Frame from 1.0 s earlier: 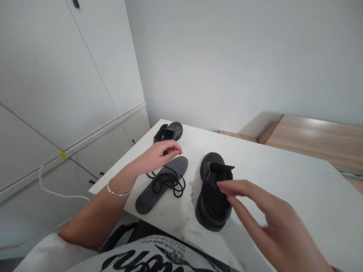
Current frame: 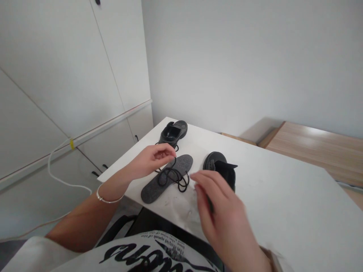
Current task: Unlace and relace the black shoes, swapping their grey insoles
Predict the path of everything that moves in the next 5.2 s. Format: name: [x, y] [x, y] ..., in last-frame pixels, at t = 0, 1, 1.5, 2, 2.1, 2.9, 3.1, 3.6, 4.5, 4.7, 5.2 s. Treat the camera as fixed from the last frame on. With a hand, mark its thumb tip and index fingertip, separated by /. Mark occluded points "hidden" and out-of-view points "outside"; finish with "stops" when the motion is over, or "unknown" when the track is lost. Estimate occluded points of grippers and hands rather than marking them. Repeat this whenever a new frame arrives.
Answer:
black shoelace: [175, 178] [213, 193] [231, 157] [253, 189] [254, 191] [232, 160] [240, 174] [242, 180] [231, 164] [230, 164] [249, 163]
left hand: [174, 158]/[174, 158] [123, 103]/[132, 110] [157, 97]/[162, 94] [210, 160]/[213, 161] [209, 161]/[211, 161] [212, 163]/[213, 165] [213, 164]/[214, 165] [214, 162]/[218, 161] [217, 164]/[220, 168] [211, 163]/[216, 169] [236, 161]/[238, 162]
right hand: [196, 187]/[186, 180] [286, 169]/[290, 170] unknown

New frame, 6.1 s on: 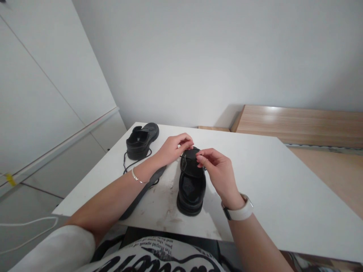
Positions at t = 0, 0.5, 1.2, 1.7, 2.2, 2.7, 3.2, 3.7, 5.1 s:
black shoelace: [195, 155] [193, 158] [214, 106] [224, 98] [232, 92] [219, 125] [193, 152] [192, 157] [192, 159]
left hand: [193, 145]/[193, 146] [190, 149]/[191, 150] [199, 140]/[202, 155] [210, 172]/[206, 166] [208, 164]/[204, 142] [268, 66]/[238, 84] [149, 72]/[156, 71] [148, 132]/[151, 131] [182, 161]/[184, 161]

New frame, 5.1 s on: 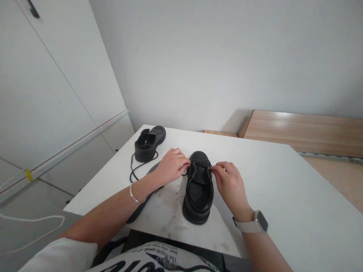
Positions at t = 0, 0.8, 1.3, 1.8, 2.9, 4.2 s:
black shoelace: [200, 164] [201, 163] [199, 164] [189, 163] [192, 163] [196, 156]
left hand: [190, 165]/[190, 166] [191, 163]/[194, 164] [185, 168]/[195, 165] [180, 169]/[182, 170] [186, 163]/[187, 165] [192, 133]/[199, 131]
right hand: [214, 170]/[211, 171] [216, 172]/[209, 172] [207, 174]/[206, 165] [199, 175]/[194, 174] [198, 170]/[194, 172] [196, 142]/[188, 137]

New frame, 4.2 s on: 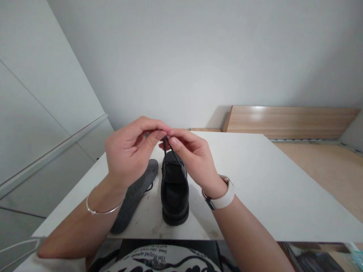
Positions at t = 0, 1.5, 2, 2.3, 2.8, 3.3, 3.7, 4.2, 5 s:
black shoelace: [171, 153] [174, 165] stops
left hand: [165, 132]/[171, 129] [119, 152]/[122, 152] [119, 154]/[122, 152] [118, 154]/[122, 152] [121, 155]/[123, 152] [154, 170]/[158, 169] [161, 171]/[164, 173] [164, 170]/[165, 171] [166, 171]/[170, 172]
right hand: [169, 140]/[163, 136] [227, 152]/[225, 158] [230, 155]/[228, 160] [230, 157]/[227, 161] [228, 157]/[226, 161] [191, 168]/[190, 171] [186, 169]/[184, 172] [185, 169]/[181, 171] [184, 172]/[180, 175]

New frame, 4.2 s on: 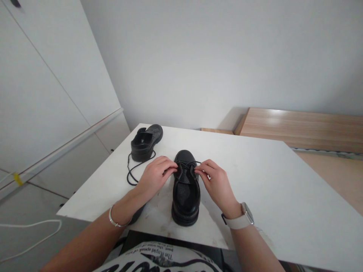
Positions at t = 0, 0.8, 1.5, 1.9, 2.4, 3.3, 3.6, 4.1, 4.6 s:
black shoelace: [186, 165] [187, 164] [193, 160] [193, 161] [192, 162] [187, 168] stops
left hand: [176, 169]/[178, 169] [178, 170]/[182, 172] [195, 144]/[195, 145] [197, 151]/[195, 147] [182, 145]/[181, 147] [173, 172]/[176, 173] [174, 175]/[176, 176] [174, 173]/[176, 174] [178, 174]/[179, 174]
right hand: [198, 170]/[194, 172] [196, 173]/[192, 175] [200, 143]/[194, 143] [199, 144]/[191, 136] [210, 144]/[209, 148] [202, 177]/[197, 178] [201, 179]/[196, 181] [200, 177]/[196, 178] [197, 175]/[192, 178]

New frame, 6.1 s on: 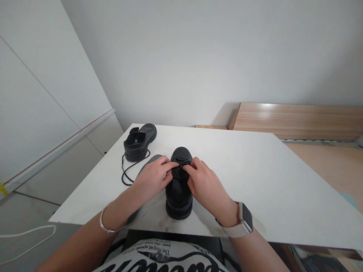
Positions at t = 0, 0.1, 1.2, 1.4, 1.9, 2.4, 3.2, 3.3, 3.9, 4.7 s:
left hand: [171, 170]/[178, 167] [170, 170]/[176, 170] [186, 169]/[191, 171] [181, 168]/[187, 168] [175, 166]/[177, 169] [178, 160]/[176, 160] [185, 168]/[184, 167] [183, 166]/[182, 166] [185, 169]/[185, 170] [181, 166]/[183, 169]
right hand: [192, 176]/[184, 174] [193, 174]/[186, 174] [193, 152]/[185, 150] [185, 160]/[176, 162] [192, 159]/[192, 160] [189, 160]/[190, 163] [183, 165]/[185, 162] [186, 161]/[187, 159] [185, 162]/[181, 164] [185, 163]/[178, 164]

